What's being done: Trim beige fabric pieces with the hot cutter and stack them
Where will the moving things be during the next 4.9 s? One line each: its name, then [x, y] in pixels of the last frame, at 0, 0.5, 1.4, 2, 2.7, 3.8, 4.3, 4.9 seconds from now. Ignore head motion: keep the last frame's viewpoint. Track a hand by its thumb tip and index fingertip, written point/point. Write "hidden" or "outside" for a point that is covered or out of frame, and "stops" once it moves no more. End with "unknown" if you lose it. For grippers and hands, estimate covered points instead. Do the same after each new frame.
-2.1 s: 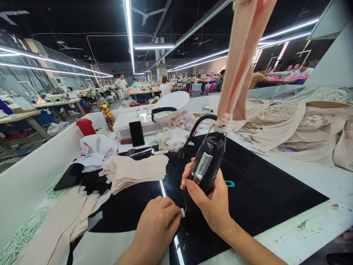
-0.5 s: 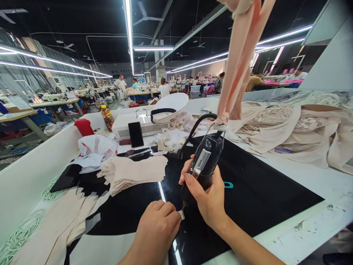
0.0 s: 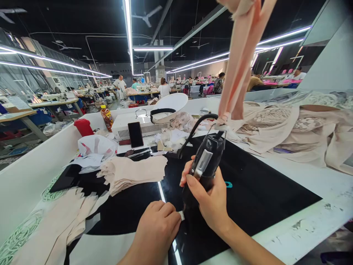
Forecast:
black handheld hot cutter: [205, 166] [203, 169] [205, 170] [207, 170] [198, 170] [203, 170] [208, 176] [213, 174]
pale beige fabric piece: [117, 248] [117, 249] [118, 252] [119, 253] [117, 258] stops
left hand: [176, 213]/[179, 223] [179, 215]/[181, 223] [174, 232]/[175, 234] [172, 233]/[177, 236] [176, 234]/[180, 233] [176, 234]/[181, 233] [172, 235]/[181, 238] [173, 235]/[180, 238]
right hand: [183, 173]/[192, 168] [183, 177]/[191, 170] [182, 177]/[192, 171] [184, 177]/[194, 171] [176, 179]/[185, 170] [183, 176]/[191, 165] [186, 183]/[193, 170] [189, 182]/[195, 169]

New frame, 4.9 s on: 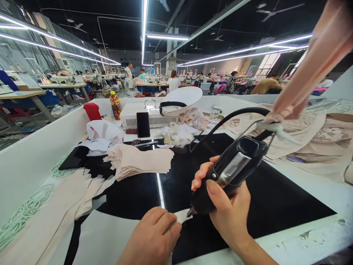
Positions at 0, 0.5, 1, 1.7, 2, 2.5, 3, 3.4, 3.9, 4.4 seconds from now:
black handheld hot cutter: [231, 172] [226, 173] [234, 180] [239, 184] [244, 188] [243, 193] [239, 195] [242, 197] [234, 188] [234, 191]
pale beige fabric piece: [121, 237] [122, 237] [124, 235] [138, 212] [138, 212] [137, 213] [138, 213] [137, 213] [138, 214] [140, 214]
left hand: [175, 225]/[181, 228] [175, 226]/[181, 229] [163, 234]/[169, 225] [169, 212]/[179, 205] [168, 216]/[178, 219] [165, 222]/[178, 219] [180, 244]/[183, 219] [180, 258]/[181, 223] [182, 258]/[182, 224] [182, 251]/[181, 225]
right hand: [204, 177]/[209, 165] [201, 177]/[209, 168] [202, 185]/[214, 175] [206, 187]/[217, 180] [208, 191]/[221, 184] [205, 199]/[217, 193] [203, 202]/[220, 202] [206, 203]/[221, 191] [202, 191]/[220, 196] [200, 197]/[219, 199]

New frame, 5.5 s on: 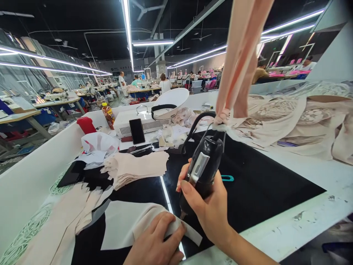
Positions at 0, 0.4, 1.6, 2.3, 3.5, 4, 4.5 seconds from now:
black handheld hot cutter: [202, 171] [199, 171] [193, 167] [192, 168] [210, 172] [221, 185] [222, 188]
left hand: [179, 241]/[184, 225] [177, 246]/[182, 225] [167, 245]/[174, 220] outside/[178, 224] [179, 256]/[176, 223] [173, 246]/[175, 223] [180, 262]/[178, 227]
right hand: [179, 178]/[191, 176] [175, 180]/[190, 180] [171, 179]/[185, 177] [171, 178]/[183, 174] [183, 181]/[195, 177] [189, 196]/[203, 190] [189, 199]/[202, 186]

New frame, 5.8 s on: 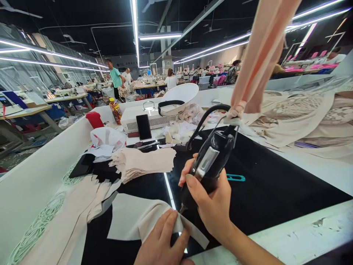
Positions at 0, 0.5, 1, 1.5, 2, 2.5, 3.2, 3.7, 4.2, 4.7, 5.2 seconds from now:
black handheld hot cutter: [208, 165] [203, 165] [202, 165] [198, 162] [196, 159] [192, 160] [216, 170] [238, 176] [235, 179] [237, 180] [226, 169]
pale beige fabric piece: [146, 216] [145, 217] [145, 215] [146, 215] [146, 215] [146, 215] [149, 220] [170, 223] [166, 219] [165, 217] [165, 216]
left hand: outside/[188, 225] [190, 255]/[187, 224] [178, 244]/[179, 219] [179, 246]/[178, 219] [181, 250]/[179, 219] [182, 249]/[179, 219] [140, 226]/[158, 215] [161, 233]/[169, 229] [193, 235]/[199, 232] [189, 233]/[193, 226] [187, 237]/[192, 226]
right hand: [183, 172]/[194, 166] [179, 174]/[190, 167] [179, 174]/[190, 166] [176, 169]/[186, 163] [174, 167]/[183, 162] [171, 168]/[179, 164] [190, 178]/[198, 165] [209, 184]/[216, 169] [210, 187]/[214, 174] [210, 190]/[214, 178] [200, 178]/[207, 164]

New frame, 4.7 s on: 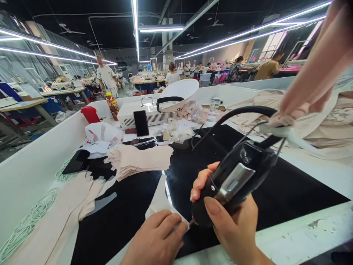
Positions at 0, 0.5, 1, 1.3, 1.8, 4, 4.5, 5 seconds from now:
black handheld hot cutter: [235, 182] [224, 170] [221, 168] [211, 166] [215, 174] [209, 175] [210, 175] [211, 173]
pale beige fabric piece: [160, 216] [160, 214] [161, 214] [161, 213] [166, 220] hidden [175, 238] [175, 238]
left hand: [183, 232]/[188, 225] [182, 235]/[186, 224] [185, 239]/[188, 223] [185, 241]/[187, 224] [183, 243]/[188, 229] unknown
right hand: [206, 192]/[211, 179] [196, 178]/[204, 164] [194, 174]/[201, 162] [189, 172]/[196, 161] [188, 183]/[196, 169] [180, 184]/[194, 180] stops

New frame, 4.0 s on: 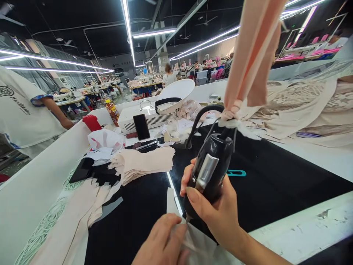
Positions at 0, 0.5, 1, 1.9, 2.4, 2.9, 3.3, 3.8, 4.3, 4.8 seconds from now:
black handheld hot cutter: [209, 173] [210, 173] [211, 171] [211, 173] [212, 169] [202, 168] [198, 165] [194, 160] [191, 156] [195, 153]
pale beige fabric piece: hidden [183, 239] [183, 239] [184, 240] [187, 238] [186, 237] [187, 236] [186, 234] stops
right hand: [182, 184]/[195, 179] [181, 186]/[197, 181] [180, 185]/[196, 180] [181, 186]/[196, 178] [180, 180]/[193, 170] [177, 176]/[188, 170] [175, 175]/[185, 168] [172, 168]/[183, 161] [169, 164]/[180, 157] [174, 161]/[186, 155]

